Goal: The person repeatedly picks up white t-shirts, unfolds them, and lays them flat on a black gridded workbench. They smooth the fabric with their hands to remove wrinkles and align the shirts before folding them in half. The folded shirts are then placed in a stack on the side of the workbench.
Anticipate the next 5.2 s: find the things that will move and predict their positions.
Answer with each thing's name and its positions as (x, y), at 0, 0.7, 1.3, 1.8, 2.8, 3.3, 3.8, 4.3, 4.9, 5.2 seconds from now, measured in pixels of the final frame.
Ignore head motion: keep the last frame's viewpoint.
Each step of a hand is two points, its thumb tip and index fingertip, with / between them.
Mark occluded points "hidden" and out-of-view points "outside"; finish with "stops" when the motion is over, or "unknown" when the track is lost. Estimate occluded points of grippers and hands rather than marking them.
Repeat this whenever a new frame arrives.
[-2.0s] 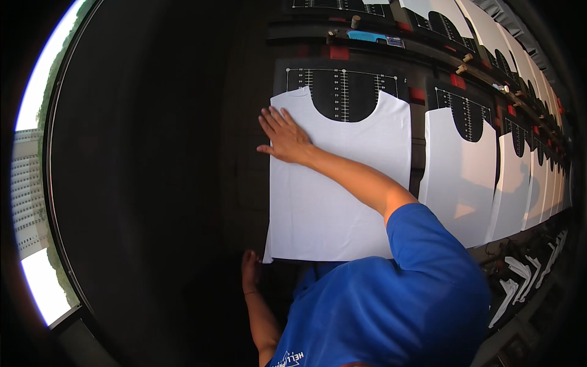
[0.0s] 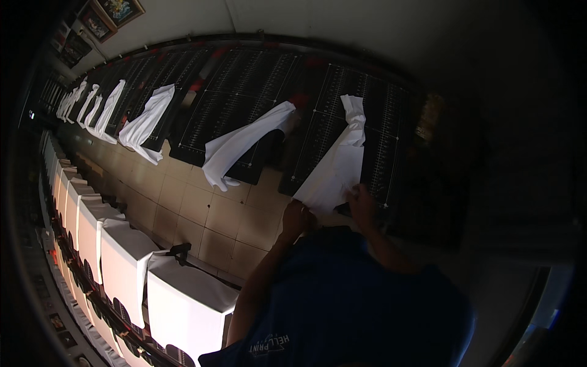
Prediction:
white t-shirt: (336, 167) (307, 147) (353, 76) (361, 119) (349, 166) (346, 169) (346, 165) (348, 158) stops
left hand: (309, 210)/(304, 205) (228, 105)/(239, 102) outside (240, 107)/(245, 119) (283, 191)/(283, 192) (335, 95)/(339, 89) (332, 90)/(328, 88) (336, 82)/(331, 79) (336, 81)/(330, 79) (326, 86)/(322, 74)
right hand: (351, 193)/(356, 190) (368, 164)/(351, 161) (479, 95)/(472, 88) (465, 172)/(459, 168) (410, 194)/(412, 190) (398, 122)/(400, 115) (401, 114)/(403, 113) (401, 103)/(404, 103) (400, 102)/(403, 102) (412, 112)/(420, 109)

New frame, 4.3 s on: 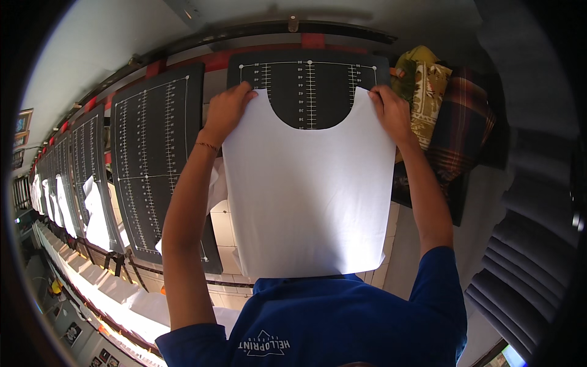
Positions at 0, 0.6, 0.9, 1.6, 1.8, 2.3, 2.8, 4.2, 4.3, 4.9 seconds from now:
white t-shirt: (309, 191) (310, 188) (311, 183) (313, 178) (311, 177) (313, 181) (311, 185) (315, 187) (316, 187) (315, 193)
left hand: (255, 94)/(246, 93) (255, 90)/(246, 90) (242, 111)/(228, 95) (231, 235)/(248, 231) (230, 235)/(248, 229) (238, 275)/(246, 277) (263, 295)/(267, 294) (242, 263)/(234, 241) (241, 262)/(234, 237) (243, 279)/(247, 257)
right hand: (372, 94)/(376, 92) (369, 89)/(374, 87) (391, 105)/(403, 96) (393, 240)/(383, 236) (388, 234)/(384, 235) (300, 166)/(306, 137) (231, 146)/(224, 120) (244, 257)/(239, 236) (272, 253)/(277, 236) (397, 261)/(396, 249)

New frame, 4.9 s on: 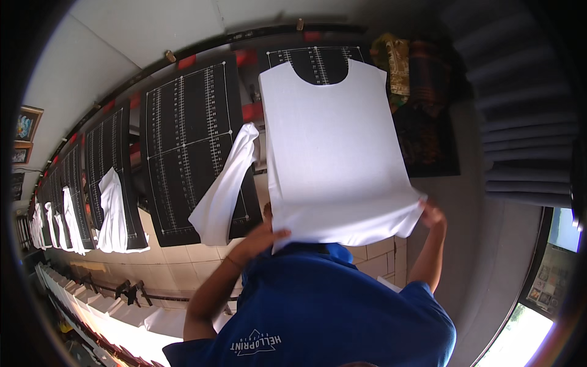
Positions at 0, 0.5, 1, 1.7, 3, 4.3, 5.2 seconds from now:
white t-shirt: (335, 151) (331, 107) (331, 110) (331, 112) (341, 147) (331, 147) (344, 146)
left hand: (290, 226)/(288, 212) (277, 110)/(280, 109) (287, 129)/(290, 132) (286, 128)/(289, 129) (294, 227)/(294, 225) (274, 217)/(285, 210) (271, 167)/(285, 168)
right hand: (419, 197)/(414, 191) (379, 123)/(381, 116) (327, 163)/(325, 151) (353, 243)/(355, 239) (405, 181)/(389, 183) (314, 184)/(315, 158) (383, 131)/(401, 120)

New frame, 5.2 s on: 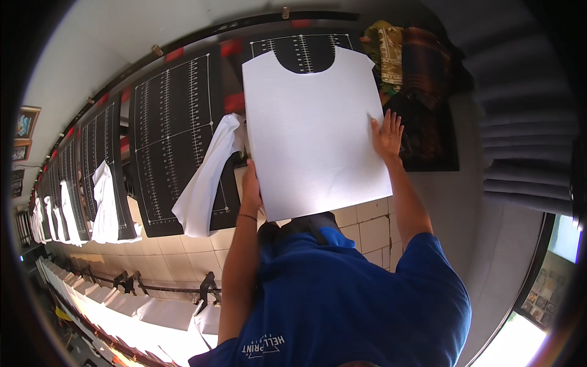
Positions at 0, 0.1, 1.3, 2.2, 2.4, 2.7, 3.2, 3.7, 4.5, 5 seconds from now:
white t-shirt: (315, 138) (315, 137) (324, 129) stops
white t-shirt: (207, 179) (207, 179) (200, 163) (130, 176) (128, 126) (42, 154) (156, 155) (193, 163) (184, 175) (182, 174)
left hand: (251, 160)/(267, 161) (251, 154)/(254, 154) (131, 149)/(130, 137) (119, 188)/(117, 179) (48, 133)/(47, 127) unknown
right hand: (370, 122)/(389, 110) (342, 147)/(360, 128) (203, 197)/(210, 189) unknown

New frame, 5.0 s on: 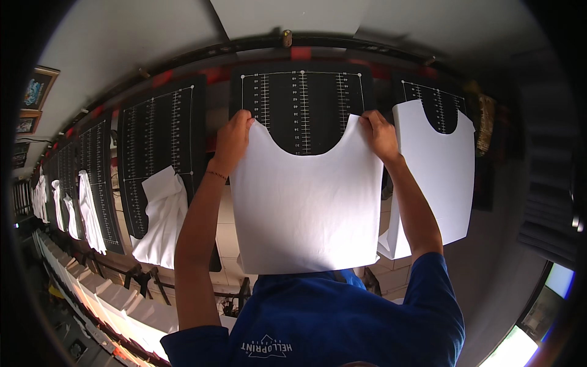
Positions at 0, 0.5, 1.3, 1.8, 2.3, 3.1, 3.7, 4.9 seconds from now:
white t-shirt: (307, 204) (305, 185) (306, 189) (306, 192) (306, 195) (302, 192) (302, 193) (262, 218)
white t-shirt: (162, 218) (162, 218) (162, 218) (162, 218) (162, 218) (162, 218) (162, 218) (158, 231)
left hand: (254, 120)/(248, 120) (253, 98)/(245, 97) (236, 125)/(223, 113) (235, 240)/(249, 238) (234, 243)/(245, 237) (230, 226)/(242, 225) (238, 276)/(244, 278) (144, 242)/(143, 241)
right hand: (362, 118)/(365, 116) (358, 94)/(361, 93) (389, 111)/(399, 111) (383, 232)/(369, 226) (379, 235)/(369, 232) (290, 244)/(279, 220) (261, 268)/(238, 247) (201, 237)/(205, 231)

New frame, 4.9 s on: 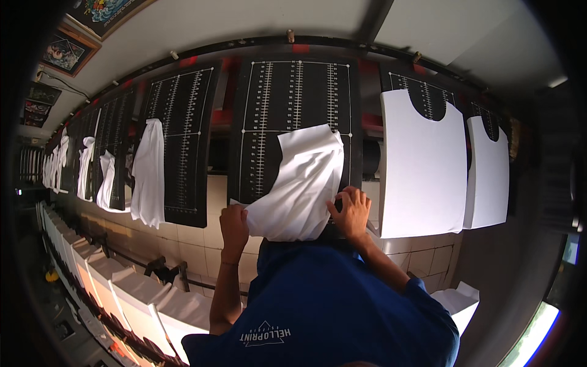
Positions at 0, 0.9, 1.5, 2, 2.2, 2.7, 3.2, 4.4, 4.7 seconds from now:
white t-shirt: (298, 188) (277, 191) (280, 50) (287, 161) (297, 162) (296, 189) (287, 179) (290, 170) (290, 173)
left hand: (243, 210)/(240, 210) (235, 232)/(231, 226) (164, 99)/(157, 84) (213, 230)/(212, 216) (233, 230)/(224, 208) (221, 252)/(226, 256) (246, 149)/(246, 140) (254, 109)/(252, 107) (255, 110)/(253, 108)
right hand: (336, 203)/(343, 196) (276, 238)/(276, 236) outside (405, 199)/(398, 188) (376, 220)/(371, 215) (361, 261)/(363, 258) (345, 148)/(347, 144) (349, 129)/(354, 123) (333, 153)/(336, 150)

